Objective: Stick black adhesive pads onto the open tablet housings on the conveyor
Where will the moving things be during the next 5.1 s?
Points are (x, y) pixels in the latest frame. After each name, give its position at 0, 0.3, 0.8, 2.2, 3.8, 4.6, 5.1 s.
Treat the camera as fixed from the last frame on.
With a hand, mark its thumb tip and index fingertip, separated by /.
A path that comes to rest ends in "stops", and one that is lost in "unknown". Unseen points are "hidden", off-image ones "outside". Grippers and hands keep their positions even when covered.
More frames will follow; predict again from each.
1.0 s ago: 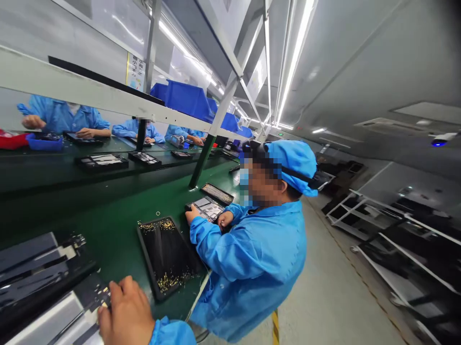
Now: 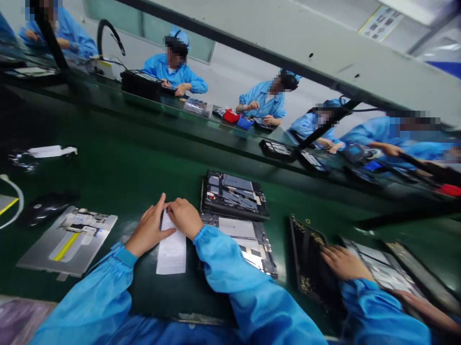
open black tablet housing: (238, 245) (238, 245) (238, 245) (238, 245) (235, 237) (240, 233) (240, 233)
left hand: (172, 227)/(163, 194) (175, 223)/(167, 194) (217, 264)/(220, 257) (231, 266)/(231, 269) (223, 267)/(227, 261) (179, 223)/(166, 191) unknown
right hand: (169, 210)/(168, 211) (184, 210)/(183, 211) (244, 276)/(240, 275) (239, 272)/(235, 270) (394, 306)/(358, 280) (170, 211)/(166, 206) unknown

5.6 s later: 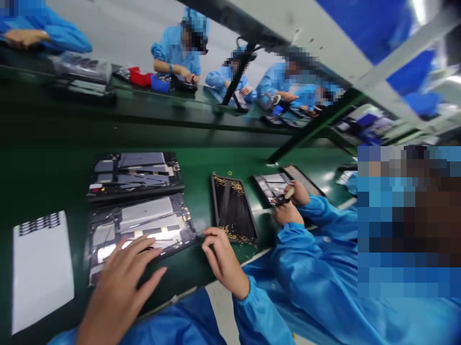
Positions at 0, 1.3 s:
left hand: (154, 272)/(157, 251) (174, 251)/(173, 256)
right hand: (209, 247)/(204, 248) (185, 251)/(180, 249)

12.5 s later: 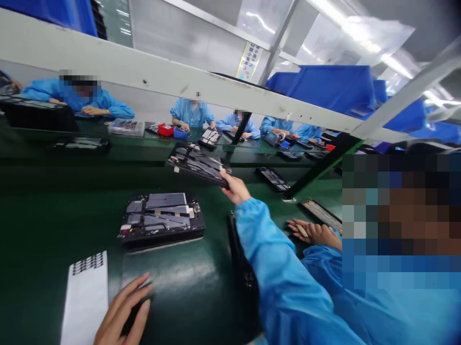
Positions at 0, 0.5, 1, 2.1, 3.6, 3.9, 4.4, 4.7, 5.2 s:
open black tablet housing: (200, 165) (188, 208) stops
open black tablet housing: (161, 215) (188, 293) (185, 285) stops
right hand: (220, 173)/(219, 178) (216, 300)/(222, 287) (108, 278)/(112, 277) (100, 260)/(105, 263) (181, 340)/(181, 344) (180, 338)/(180, 344) (188, 337)/(184, 334) (183, 337)/(182, 335) (186, 335)/(185, 337)

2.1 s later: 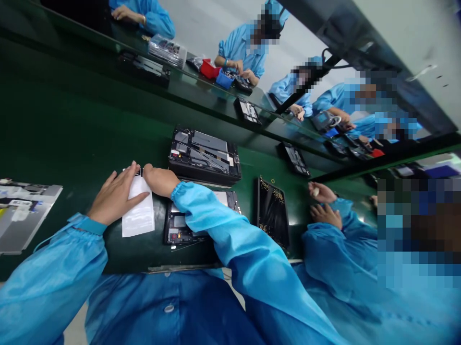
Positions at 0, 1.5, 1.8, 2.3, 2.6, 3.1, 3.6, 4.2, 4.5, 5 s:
left hand: (147, 191)/(137, 163) (195, 244)/(198, 243) (195, 242)/(198, 242) (198, 241)/(200, 242) (200, 240)/(200, 241) (199, 240)/(200, 242) (198, 239)/(200, 242) (198, 242)/(199, 243) (199, 240)/(196, 247) (193, 249)/(199, 242)
right hand: (142, 171)/(144, 175) (206, 243)/(204, 245) (205, 241)/(203, 245) (213, 242)/(209, 240) (209, 241)/(206, 240) (210, 241)/(207, 242) (209, 240)/(207, 242) (209, 239)/(207, 240) (211, 245)/(206, 238) (210, 250)/(205, 236)

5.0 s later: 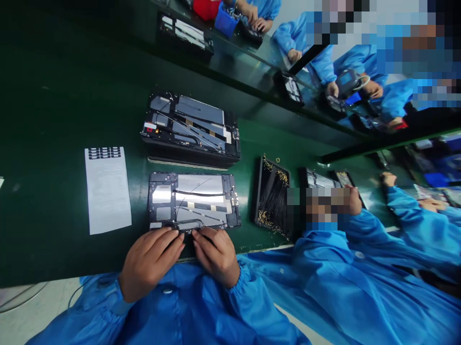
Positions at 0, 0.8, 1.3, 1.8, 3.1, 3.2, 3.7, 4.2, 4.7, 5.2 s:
left hand: (177, 246)/(182, 239) (185, 234)/(184, 239) (163, 240)/(169, 232) (143, 233)/(149, 228) (175, 237)/(176, 234) (175, 237)/(176, 234) (174, 236)/(176, 233) (111, 187)/(114, 169) (112, 180)/(102, 150) (104, 177)/(101, 146)
right hand: (197, 244)/(191, 231) (197, 244)/(191, 232) (189, 248)/(183, 236) (195, 246)/(189, 231) (189, 237)/(187, 236) (189, 236)/(187, 235) (192, 244)/(185, 234) (143, 209)/(132, 205) (118, 163)/(121, 163) (200, 203)/(199, 208)

